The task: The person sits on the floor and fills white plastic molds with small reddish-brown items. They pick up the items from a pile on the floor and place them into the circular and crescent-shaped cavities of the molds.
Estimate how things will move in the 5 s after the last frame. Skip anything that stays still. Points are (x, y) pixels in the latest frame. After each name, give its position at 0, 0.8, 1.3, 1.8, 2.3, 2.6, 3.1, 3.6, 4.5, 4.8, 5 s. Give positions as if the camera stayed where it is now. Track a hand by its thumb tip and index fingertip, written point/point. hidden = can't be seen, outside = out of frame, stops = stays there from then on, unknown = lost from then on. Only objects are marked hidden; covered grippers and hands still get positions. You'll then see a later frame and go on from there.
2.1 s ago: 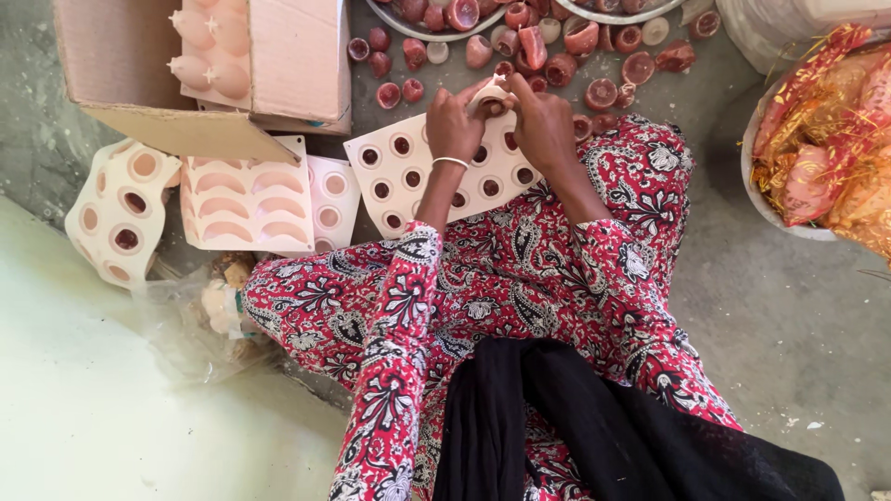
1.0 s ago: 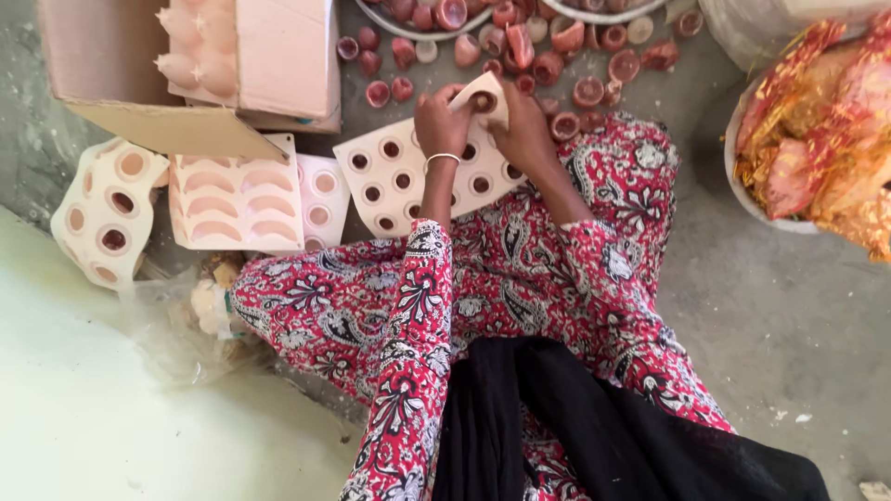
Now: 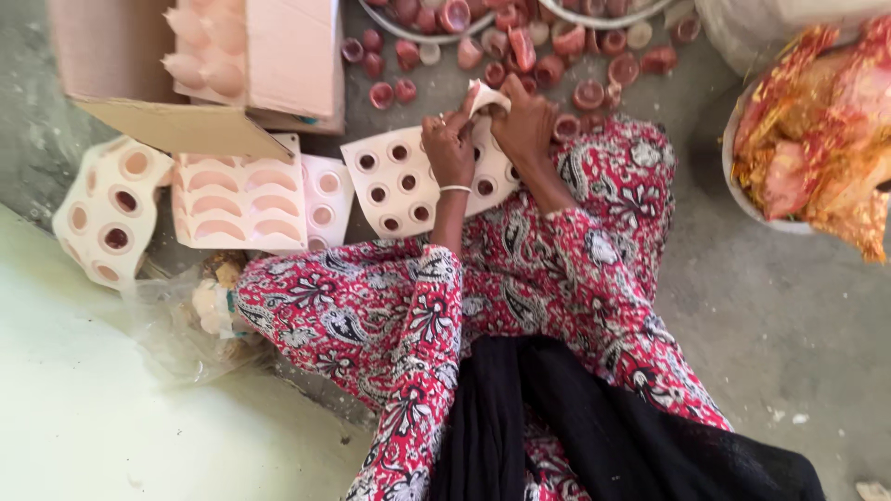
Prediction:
left hand: (479, 117)/(474, 84) (475, 90)/(470, 80) (477, 93)/(469, 87) (483, 114)/(479, 80) (468, 72)/(447, 52) (471, 94)/(469, 82) (494, 99)/(486, 95) (487, 112)/(489, 106) (356, 193)/(348, 175) (354, 187)/(338, 172) (365, 188)/(341, 174)
right hand: (491, 103)/(504, 93) (481, 108)/(495, 52) (476, 108)/(482, 69) (485, 106)/(492, 74) (484, 107)/(480, 77) (484, 109)/(483, 77) (488, 109)/(495, 72) (499, 106)/(495, 75) (504, 106)/(503, 94) (513, 114)/(491, 95) (516, 118)/(490, 100)

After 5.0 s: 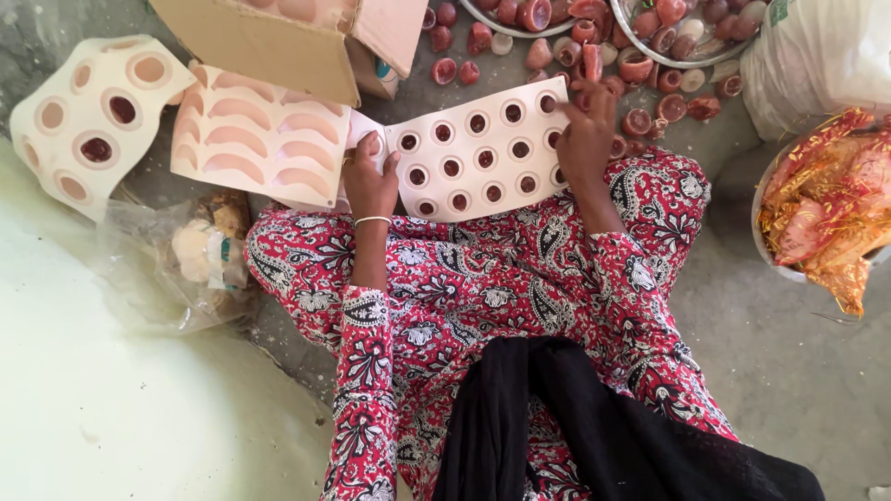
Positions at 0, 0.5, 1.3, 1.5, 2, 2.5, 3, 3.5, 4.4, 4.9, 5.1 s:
white mold with filled round cavities: (482, 156) (482, 156) (483, 163) (488, 183) (564, 206) (587, 184) (515, 191) (498, 172) (592, 149) (516, 110) (314, 108)
left hand: (397, 156)/(375, 136) (428, 165)/(383, 146) (382, 192)/(363, 139) (411, 163)/(403, 128) (445, 165)/(449, 126) (472, 163)/(495, 157) (441, 159)/(467, 144) (442, 160)/(467, 144) (483, 171)/(496, 157) (503, 165)/(500, 150) (510, 156)/(507, 140)
right hand: (573, 127)/(556, 103) (551, 122)/(572, 102) (592, 165)/(609, 130) (559, 202)/(548, 188) (631, 231)/(635, 198) (620, 219)/(604, 167) (577, 243)/(576, 215) (572, 230)/(562, 212) (593, 207)/(602, 165) (517, 176)/(523, 110) (329, 141)/(326, 99)

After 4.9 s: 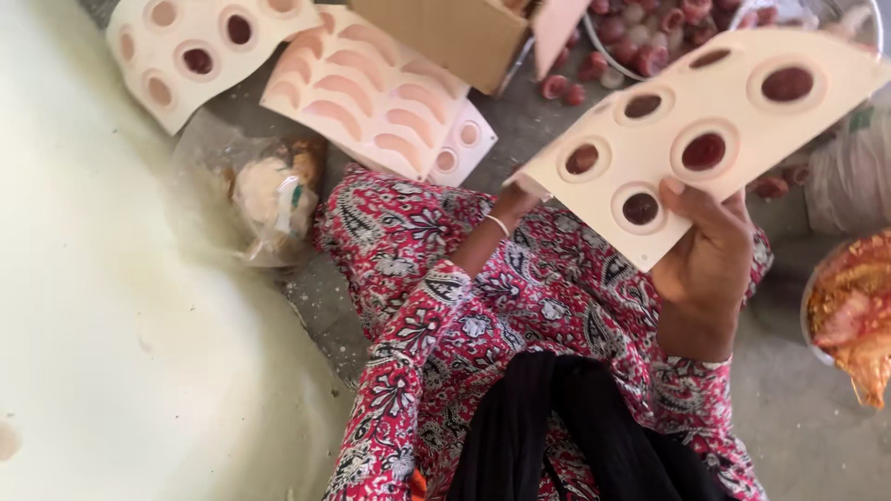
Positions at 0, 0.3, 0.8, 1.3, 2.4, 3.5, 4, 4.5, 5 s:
white mold with filled round cavities: (689, 125) (506, 64) (334, 63) (261, 63) (238, 72) (257, 48) (238, 73) (214, 79) (249, 52)
white mold with crescent cavities: (365, 95) (365, 95) (365, 95) (365, 95) (365, 95) (393, 103) (395, 126) (498, 236) (589, 191)
left hand: (554, 188)/(554, 174) (566, 182)/(566, 167) (576, 168)/(577, 153) (590, 150)/(590, 134) (581, 140)/(581, 126) (240, 24)/(206, 2) (168, 15)/(149, 17) (159, 19)/(146, 22) (221, 19)/outside
right hand: (672, 184)/(687, 129) (527, 96)/(526, 59) unknown

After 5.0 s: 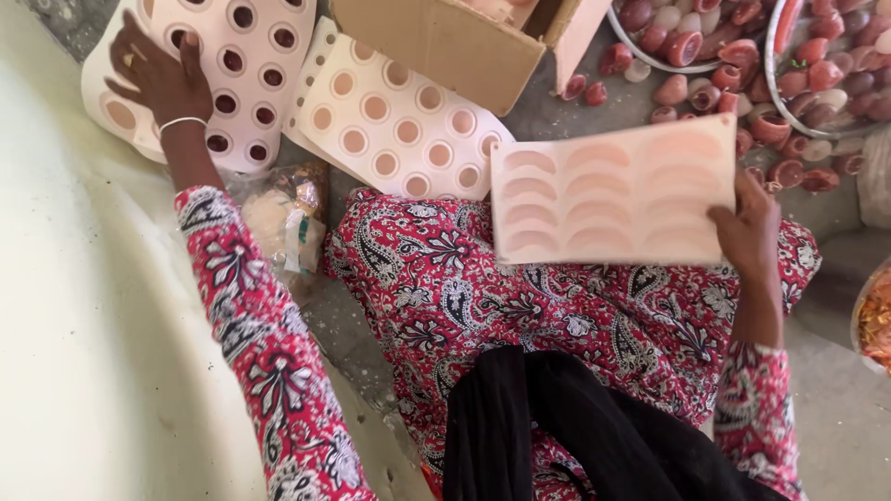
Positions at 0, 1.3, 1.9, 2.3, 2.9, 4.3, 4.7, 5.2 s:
white mold with filled round cavities: (230, 72) (296, 44) stops
white mold with crescent cavities: (613, 195) (630, 161) (628, 156) (644, 158) (636, 160) (621, 164) (646, 160) (627, 163)
dark reddish-brown crescent piece: hidden hidden hidden hidden (800, 125) (707, 118) (704, 117) (680, 127)
left hand: (194, 35)/(121, 12) (526, 166)/(515, 119) (530, 158)/(535, 135) (540, 163)/(548, 143) (534, 158)/(544, 140) (535, 167)/(541, 150) (685, 128)/(689, 94) (673, 133)/(682, 95)
right hand: (709, 213)/(709, 175) (729, 165)/(745, 143) (803, 120)/(812, 105) (761, 83)/(760, 66) (837, 136)/(823, 124) (708, 121)/(731, 104) (729, 117)/(734, 101) (698, 138)/(725, 108)

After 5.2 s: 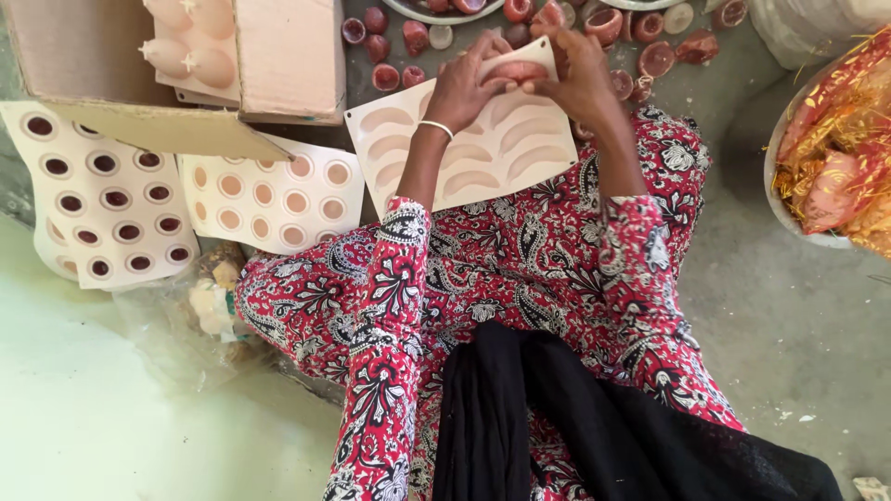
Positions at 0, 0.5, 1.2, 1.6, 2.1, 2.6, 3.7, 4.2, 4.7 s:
dark reddish-brown crescent piece: (515, 71) (512, 74) (504, 76) (506, 81) (507, 76) (496, 72) stops
left hand: (511, 81)/(497, 42) (505, 82)/(493, 61) (499, 94)/(472, 68) (500, 97)/(474, 72) (501, 91)/(482, 59) (495, 94)/(479, 61) (388, 170)/(374, 144) (396, 153)/(385, 129) (399, 149)/(392, 129)
right hand: (527, 79)/(537, 37) (520, 77)/(526, 53) (511, 84)/(533, 65) (512, 85)/(532, 65) (519, 82)/(525, 55) (520, 69)/(531, 50) outside unknown

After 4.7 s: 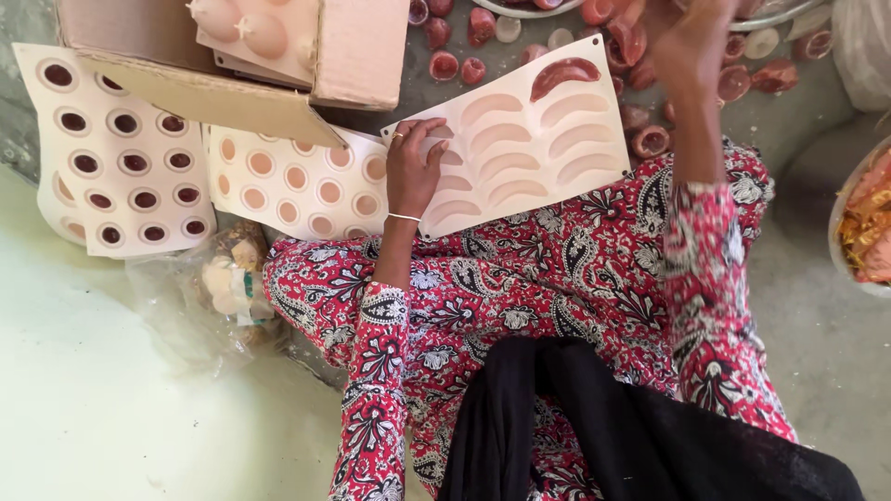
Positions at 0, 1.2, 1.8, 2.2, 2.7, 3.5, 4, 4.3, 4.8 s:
white mold with crescent cavities: (507, 139) (499, 146) (499, 146) (499, 146) (496, 148) (502, 143) (506, 157) stops
red crescent piece: hidden (512, 140) (574, 93) (563, 106) (556, 112) (561, 109) (552, 123) (557, 120) (558, 114)
left hand: (445, 143)/(441, 122) (497, 163)/(493, 131) (498, 165)/(491, 129) (501, 166)/(492, 133) (514, 182)/(503, 143) (514, 160)/(500, 120) (531, 140)/(537, 93) (540, 143)/(538, 103) (544, 128)/(540, 100)

